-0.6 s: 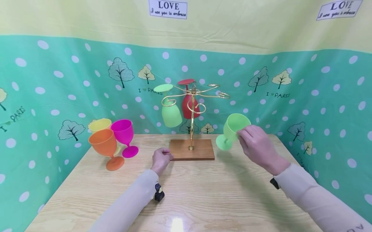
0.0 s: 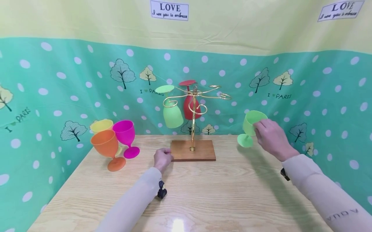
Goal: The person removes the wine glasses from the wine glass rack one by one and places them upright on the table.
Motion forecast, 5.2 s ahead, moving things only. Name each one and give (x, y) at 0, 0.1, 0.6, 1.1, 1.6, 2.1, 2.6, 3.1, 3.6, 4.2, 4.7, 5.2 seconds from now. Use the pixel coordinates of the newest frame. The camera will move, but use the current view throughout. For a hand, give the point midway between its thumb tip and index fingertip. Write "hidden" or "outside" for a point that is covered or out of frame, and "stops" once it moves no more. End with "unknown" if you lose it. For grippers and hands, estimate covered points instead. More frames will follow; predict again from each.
light green plastic wine glass: (252, 126) (254, 127) (257, 130) (257, 133) (257, 133) (255, 132) (259, 133) stops
left hand: (169, 155) (169, 155) (169, 156) (169, 156) (169, 156) (169, 156) (169, 156) (169, 156) (169, 156) (169, 156) (169, 156) (166, 148)
right hand: (255, 129) (257, 128) (261, 127) (261, 129) (260, 129) (254, 128) (238, 138) (224, 147) (217, 152) (214, 155) stops

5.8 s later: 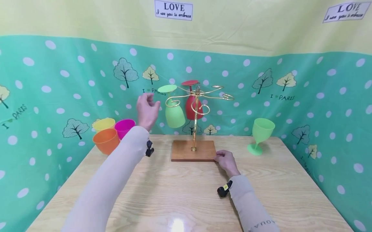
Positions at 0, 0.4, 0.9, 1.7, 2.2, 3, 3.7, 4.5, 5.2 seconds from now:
light green plastic wine glass: (174, 111) (174, 111) (173, 112) (176, 111) (173, 115) (171, 121) (173, 126) (180, 127) (172, 134)
left hand: (153, 98) (164, 88) (164, 89) (167, 87) (167, 87) (166, 91) (168, 94) (176, 96) (163, 101)

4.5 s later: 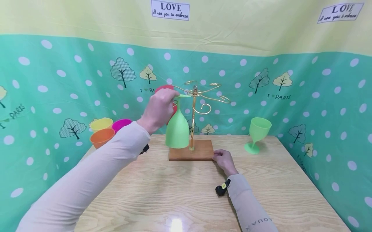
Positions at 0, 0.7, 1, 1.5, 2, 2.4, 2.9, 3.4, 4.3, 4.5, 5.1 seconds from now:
light green plastic wine glass: (178, 126) (169, 133) (165, 140) (164, 160) (181, 171) (187, 172) (187, 167) (183, 161) (207, 142) (215, 139) (231, 135)
left hand: (173, 96) (160, 101) (149, 111) (146, 130) (159, 147) (164, 152) (166, 154) stops
right hand: (212, 156) (212, 156) (212, 156) (213, 155) (208, 149) (204, 149) (198, 163) (183, 183) (210, 152) (217, 147) (232, 140)

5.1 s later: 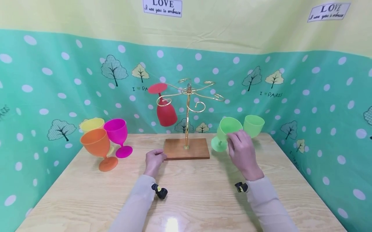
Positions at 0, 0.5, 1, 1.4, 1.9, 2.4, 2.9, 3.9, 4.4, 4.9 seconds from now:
light green plastic wine glass: (226, 133) (232, 133) stops
right hand: (227, 138) (232, 136) (234, 135) (234, 130) (233, 127) (231, 126) (226, 129) (210, 146) (207, 151) (207, 155)

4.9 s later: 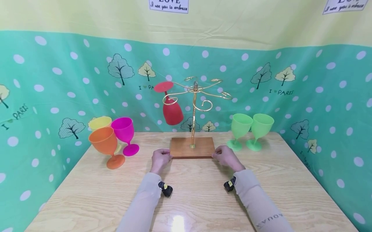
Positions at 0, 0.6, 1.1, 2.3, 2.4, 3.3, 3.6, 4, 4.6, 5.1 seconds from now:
red plastic wine glass: (171, 109) (171, 109) (171, 109) (172, 109) (169, 110) (176, 107) (177, 108) (171, 112) (155, 117) (161, 138)
left hand: (168, 155) (168, 155) (167, 153) (161, 86) (162, 87) (169, 81) (171, 80) (163, 80) (136, 87) (139, 114)
right hand: (213, 154) (213, 153) (213, 153) (213, 153) (213, 153) (213, 152) (213, 153) (213, 153) (213, 153) (210, 142)

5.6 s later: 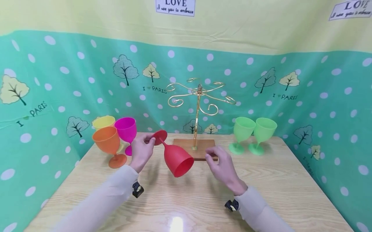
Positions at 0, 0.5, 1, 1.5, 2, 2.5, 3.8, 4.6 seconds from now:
red plastic wine glass: (175, 157) (183, 161) (189, 163) (201, 154) (228, 143) (246, 138) (257, 145) (257, 144)
left hand: (152, 138) (161, 150) (170, 159) (175, 161) (173, 158) (170, 153) stops
right hand: (203, 155) (189, 183) (190, 182) (203, 168) (229, 154) (247, 144) (259, 145) (259, 144)

